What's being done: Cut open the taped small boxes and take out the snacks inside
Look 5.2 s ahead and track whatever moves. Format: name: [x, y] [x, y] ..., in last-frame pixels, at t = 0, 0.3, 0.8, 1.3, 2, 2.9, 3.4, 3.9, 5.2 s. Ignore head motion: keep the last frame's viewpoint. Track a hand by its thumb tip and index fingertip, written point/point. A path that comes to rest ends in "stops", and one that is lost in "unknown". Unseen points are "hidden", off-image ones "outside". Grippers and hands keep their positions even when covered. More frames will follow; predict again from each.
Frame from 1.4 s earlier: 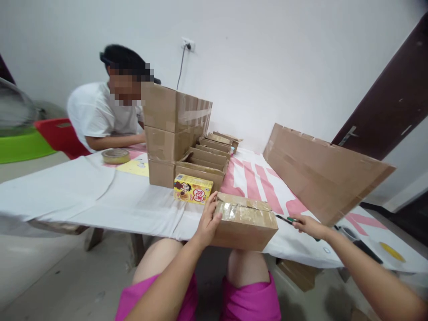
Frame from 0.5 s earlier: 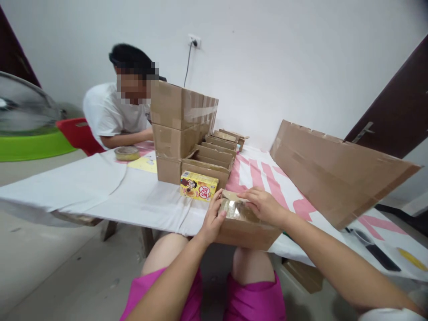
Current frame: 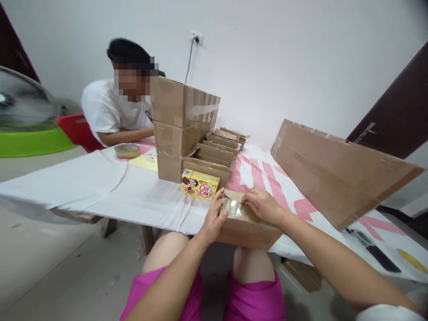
small taped cardboard box: [247, 223] [249, 223] [250, 222] [249, 222] [251, 220] [247, 219] [254, 222] [265, 226] [269, 224]
scrap of clear tape: hidden hidden [250, 201] [251, 201] [316, 216] hidden hidden hidden [267, 265]
left hand: [228, 210]/[232, 200] [227, 210]/[231, 200] [228, 210]/[231, 200] [228, 210]/[232, 199] [228, 210]/[230, 199] [217, 205]/[221, 196] [225, 210]/[226, 196] [225, 211]/[233, 201] [266, 268]/[270, 273]
right hand: [246, 200]/[242, 204] [251, 201]/[247, 206] [253, 202]/[252, 204] [256, 202]/[256, 201] [313, 215]/[318, 218] [327, 250]/[331, 250] [287, 244]/[293, 217] [292, 233]/[295, 215] [272, 272]/[271, 268]

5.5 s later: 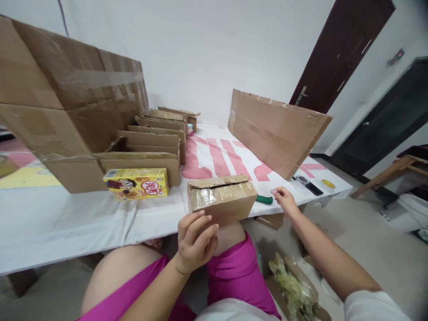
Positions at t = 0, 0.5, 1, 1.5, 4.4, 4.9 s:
scrap of clear tape: [273, 193] [280, 193] [287, 193] [240, 242] hidden hidden
left hand: [211, 231]/[219, 228] [211, 230]/[219, 227] [211, 231]/[219, 228] [233, 248]/[235, 241] [191, 176]/[196, 178] [207, 206]/[206, 181]
right hand: [270, 189]/[271, 192] [284, 190]/[286, 188] [284, 182]/[285, 183] [247, 237]/[249, 239] unknown

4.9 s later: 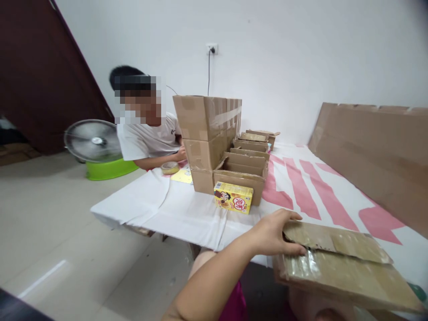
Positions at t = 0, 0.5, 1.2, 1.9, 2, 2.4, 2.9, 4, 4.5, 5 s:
small taped cardboard box: [341, 266] [312, 245] [298, 238] [296, 240] [295, 239] [297, 243] [295, 243] [289, 227] [295, 231] [286, 253]
red snack bag: hidden hidden [301, 247] [301, 247] [292, 242] [292, 246] [294, 237] hidden hidden hidden
left hand: [308, 258]/[303, 220] [278, 205]/[272, 207] [270, 199]/[269, 194] [289, 233]/[289, 234] [290, 237]/[283, 239] [282, 234]/[276, 233] [281, 239]/[273, 224] [262, 247]/[267, 215] [258, 244]/[270, 214] [246, 253]/[252, 225]

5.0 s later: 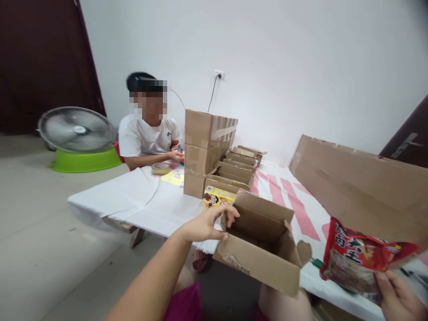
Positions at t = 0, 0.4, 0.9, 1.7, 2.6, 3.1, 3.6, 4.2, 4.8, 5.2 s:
small taped cardboard box: [259, 243] [219, 219] stops
red snack bag: hidden [333, 258] [317, 271] [293, 264] [298, 207] [292, 241] [291, 268] [289, 270] [285, 282] [283, 270]
left hand: [229, 240]/[237, 218] [191, 225]/[196, 208] [188, 211]/[187, 195] [277, 259]/[271, 237] [281, 205]/[273, 199] [280, 247]/[271, 232] [273, 279]/[264, 249] [270, 283]/[263, 252] [263, 293]/[260, 267] [201, 238]/[195, 236]

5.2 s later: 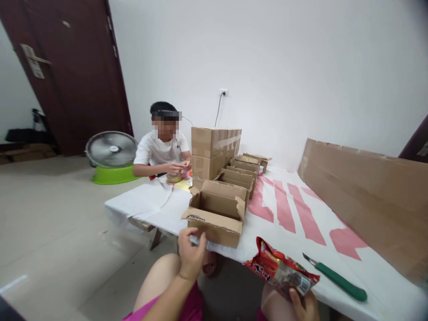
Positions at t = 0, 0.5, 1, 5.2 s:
small taped cardboard box: [217, 215] hidden hidden [235, 209]
red snack bag: [281, 269] [277, 271] [276, 273] [235, 238]
right hand: [290, 289]/[287, 282] [287, 286]/[285, 279] [285, 287]/[283, 281] [258, 234]/[255, 209]

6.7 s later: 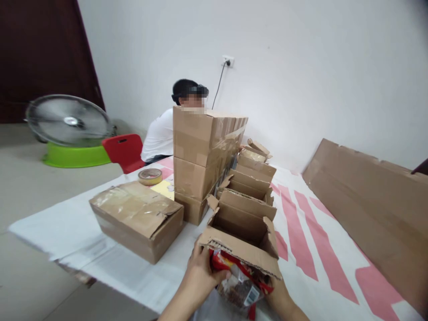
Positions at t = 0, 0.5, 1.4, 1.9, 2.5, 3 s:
small taped cardboard box: [241, 235] [242, 233] [242, 230] [245, 226] [243, 218] [241, 216]
red snack bag: [241, 281] [242, 280] [241, 274] [239, 265] [238, 255] [235, 250]
left hand: [225, 270]/[218, 245] [225, 268]/[219, 244] [229, 262]/[222, 240] [228, 252]/[220, 238] [225, 244]/[215, 228] [223, 241]/[214, 230]

